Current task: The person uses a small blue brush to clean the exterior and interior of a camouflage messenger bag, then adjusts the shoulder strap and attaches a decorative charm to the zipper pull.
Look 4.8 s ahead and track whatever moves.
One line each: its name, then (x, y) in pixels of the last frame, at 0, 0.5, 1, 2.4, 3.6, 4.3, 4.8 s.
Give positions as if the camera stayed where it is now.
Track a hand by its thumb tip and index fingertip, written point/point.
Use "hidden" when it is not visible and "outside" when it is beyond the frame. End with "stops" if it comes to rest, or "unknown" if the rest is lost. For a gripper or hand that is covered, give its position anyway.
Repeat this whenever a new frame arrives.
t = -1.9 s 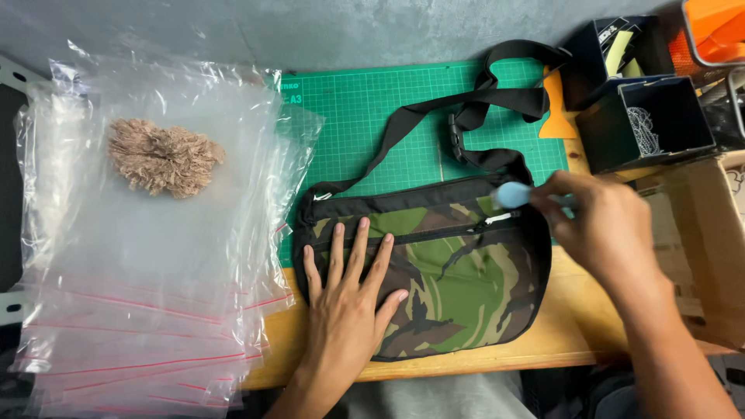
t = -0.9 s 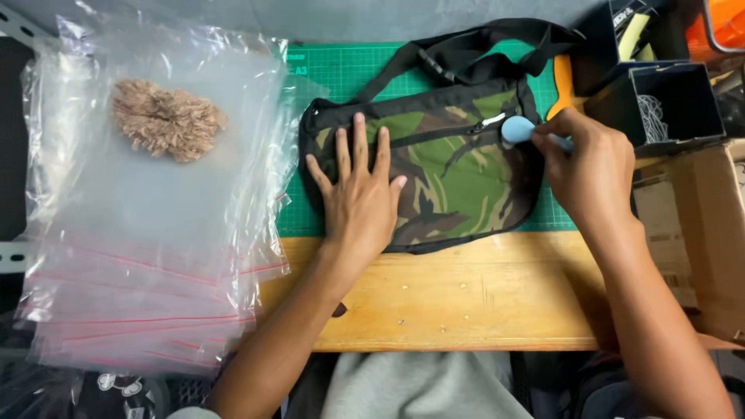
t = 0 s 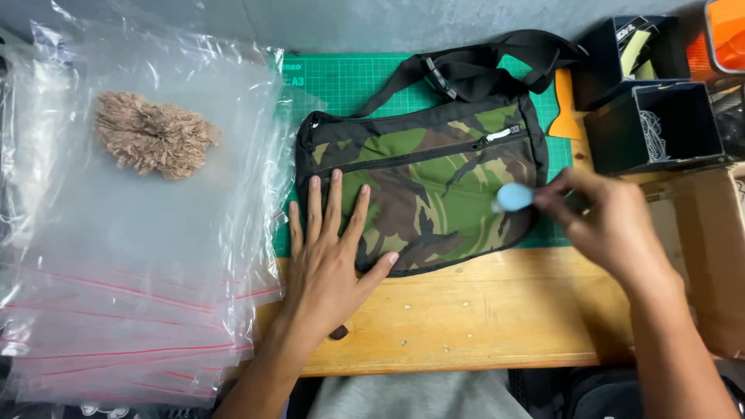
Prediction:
small blue brush: (533, 199) (569, 191) (485, 230) (340, 177) (394, 236) (464, 152) (460, 220)
left hand: (393, 253)/(367, 186) (396, 253)/(367, 185) (371, 273)/(346, 238) (370, 269)/(339, 251) (368, 269)/(337, 251) (375, 273)/(342, 239) (382, 270)/(398, 225)
right hand: (538, 202)/(544, 203) (575, 199)/(582, 197) (489, 237)/(492, 236) (349, 176)/(349, 179) (400, 238)/(402, 240) (490, 164)/(475, 163) (466, 229)/(467, 229)

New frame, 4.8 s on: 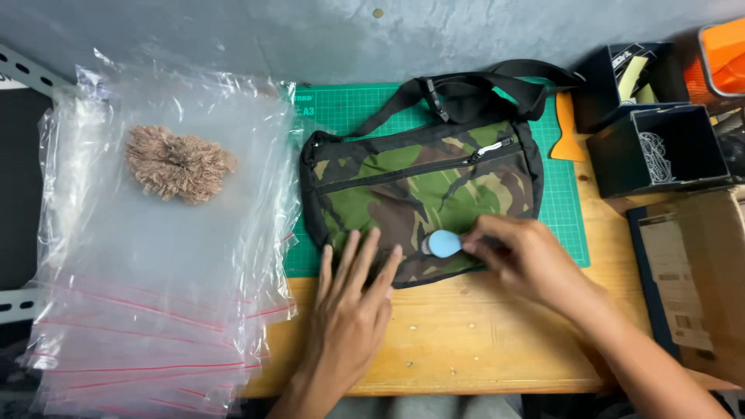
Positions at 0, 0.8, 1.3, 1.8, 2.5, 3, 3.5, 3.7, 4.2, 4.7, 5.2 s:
camouflage messenger bag: (421, 201) (418, 217) (415, 216) (414, 214) (413, 215) (416, 214) (414, 219) (414, 219) (421, 222) (417, 217) (416, 217)
small blue brush: (461, 242) (559, 138) (518, 149) (552, 137) (539, 171) (562, 140) (523, 160) (521, 159) (344, 142) (375, 136) (383, 120)
left hand: (385, 292)/(399, 247) (395, 287)/(378, 280) (394, 285)/(378, 278) (395, 284)/(379, 278) (394, 284)/(378, 280) (395, 284)/(381, 277) (338, 254)/(328, 234) (326, 183)/(280, 130) (335, 215)/(330, 196) stops
right hand: (468, 252)/(469, 252) (569, 148)/(563, 148) (520, 155)/(525, 153) (566, 148)/(555, 144) (543, 172)/(550, 175) (574, 153)/(568, 149) (528, 167)/(530, 167) (527, 167)/(530, 167) (351, 152)/(348, 142) (378, 145)/(380, 135) (394, 132)/(393, 123)

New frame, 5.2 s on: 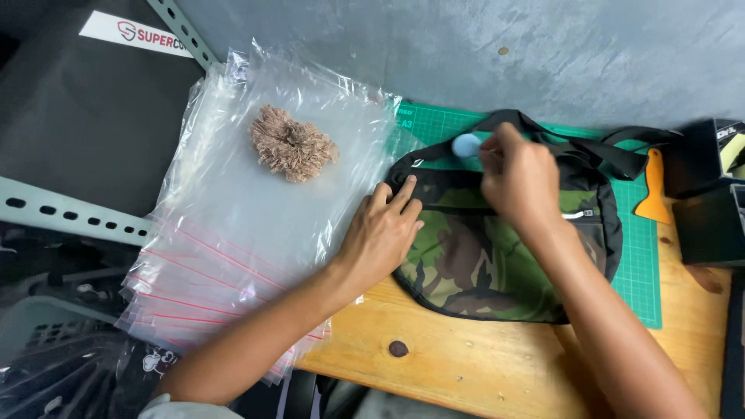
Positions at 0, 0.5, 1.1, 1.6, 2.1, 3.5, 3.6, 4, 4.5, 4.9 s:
camouflage messenger bag: (501, 241) (499, 239) (489, 232) (489, 233) (495, 246) (470, 259) (461, 258) stops
small blue brush: (480, 149) (453, 172) (411, 163) (442, 167) (625, 187) (669, 195) (676, 196) (677, 197) (621, 218) (653, 203)
left hand: (417, 223)/(414, 208) (418, 227)/(408, 186) (416, 231)/(395, 184) (414, 231)/(395, 186) (414, 232)/(413, 220) (597, 216)/(573, 194) (588, 214)/(579, 190) (568, 223)/(594, 193) (560, 229)/(578, 189) (566, 228)/(575, 183)
right hand: (487, 161)/(489, 153) (463, 181)/(462, 177) (413, 161)/(414, 156) (451, 174)/(449, 172) (629, 190)/(638, 188) (669, 197)/(677, 183) (673, 199)/(683, 182) (666, 200)/(673, 180) (618, 223)/(616, 210) (645, 213)/(647, 196)

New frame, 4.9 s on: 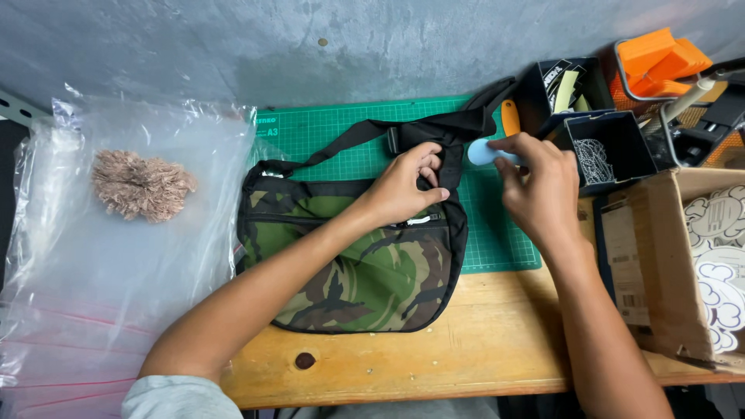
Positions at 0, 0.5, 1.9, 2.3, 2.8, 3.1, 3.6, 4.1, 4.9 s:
camouflage messenger bag: (353, 255) (350, 251) (349, 250) (356, 250) (355, 249) (353, 251) (353, 250) (354, 248) (364, 191)
small blue brush: (499, 155) (527, 147) (503, 171) (503, 165) (463, 182) (490, 223) (477, 223) (492, 267) (507, 218)
left hand: (444, 196)/(443, 151) (457, 183)/(466, 193) (438, 223)/(444, 204) (412, 279)/(405, 216) (411, 277)/(401, 213) (410, 278)/(398, 215) (407, 275)/(404, 213) (475, 229)/(441, 223) (192, 79)/(234, 15)
right hand: (497, 165)/(492, 149) (530, 151)/(527, 139) (503, 176)/(502, 160) (509, 170)/(500, 157) (466, 187)/(460, 172) (493, 221)/(484, 215) (484, 223)/(478, 214) (491, 271)/(480, 249) (513, 238)/(510, 225)

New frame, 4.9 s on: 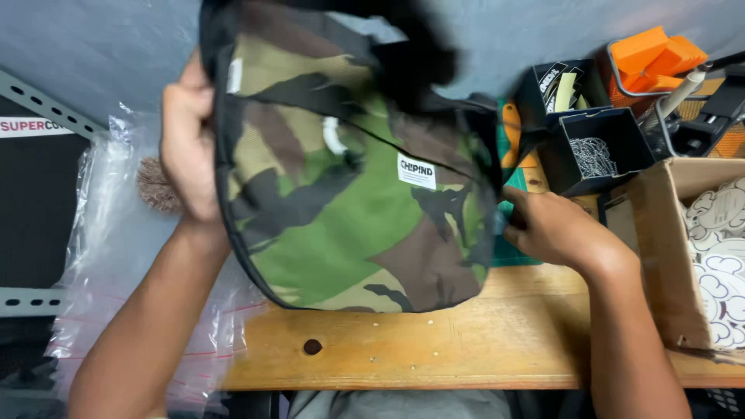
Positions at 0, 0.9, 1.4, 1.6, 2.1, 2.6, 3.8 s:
camouflage messenger bag: (355, 180) (372, 245) (374, 243) (378, 250) (383, 265) (391, 264) (380, 264)
small blue brush: (504, 212) hidden hidden hidden hidden (342, 235) (342, 235)
left hand: (207, 87)/(240, 36) (283, 170)/(247, 190) (335, 192)/(325, 183) (356, 215)/(342, 196) (294, 146)/(269, 124) (275, 137)/(272, 135) (251, 139)/(266, 142)
right hand: (513, 232)/(511, 220) (478, 214)/(490, 218) (441, 210)/(437, 176) (441, 211)/(448, 206) (450, 206)/(473, 216) (384, 165)/(375, 141) (416, 108)/(416, 124)

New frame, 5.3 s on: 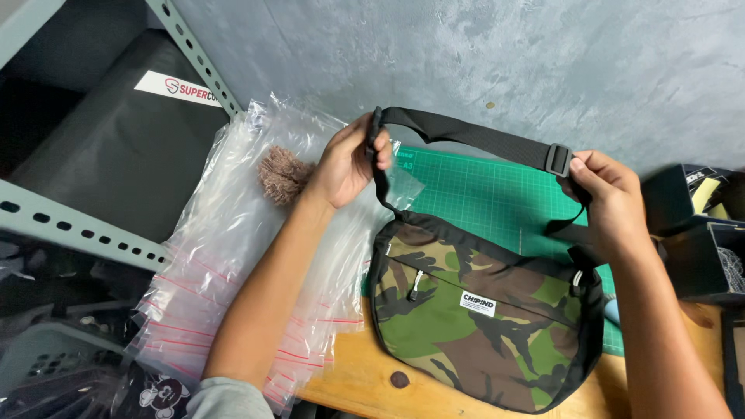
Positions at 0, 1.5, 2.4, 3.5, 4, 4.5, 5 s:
camouflage messenger bag: (483, 314) (485, 314) (482, 312) (480, 315) (481, 314) (481, 312) (471, 300)
left hand: (371, 124)/(376, 131) (464, 205)/(453, 204) (317, 102)/(319, 106) (425, 179)/(412, 167) (395, 144)/(372, 159) (391, 158)/(377, 161) (347, 130)/(337, 152)
right hand: (572, 162)/(568, 176) (481, 225)/(482, 190) (585, 200)/(576, 184) (570, 193)/(566, 179) (578, 175)/(591, 140) (561, 180)/(572, 161) (638, 154)/(633, 156)

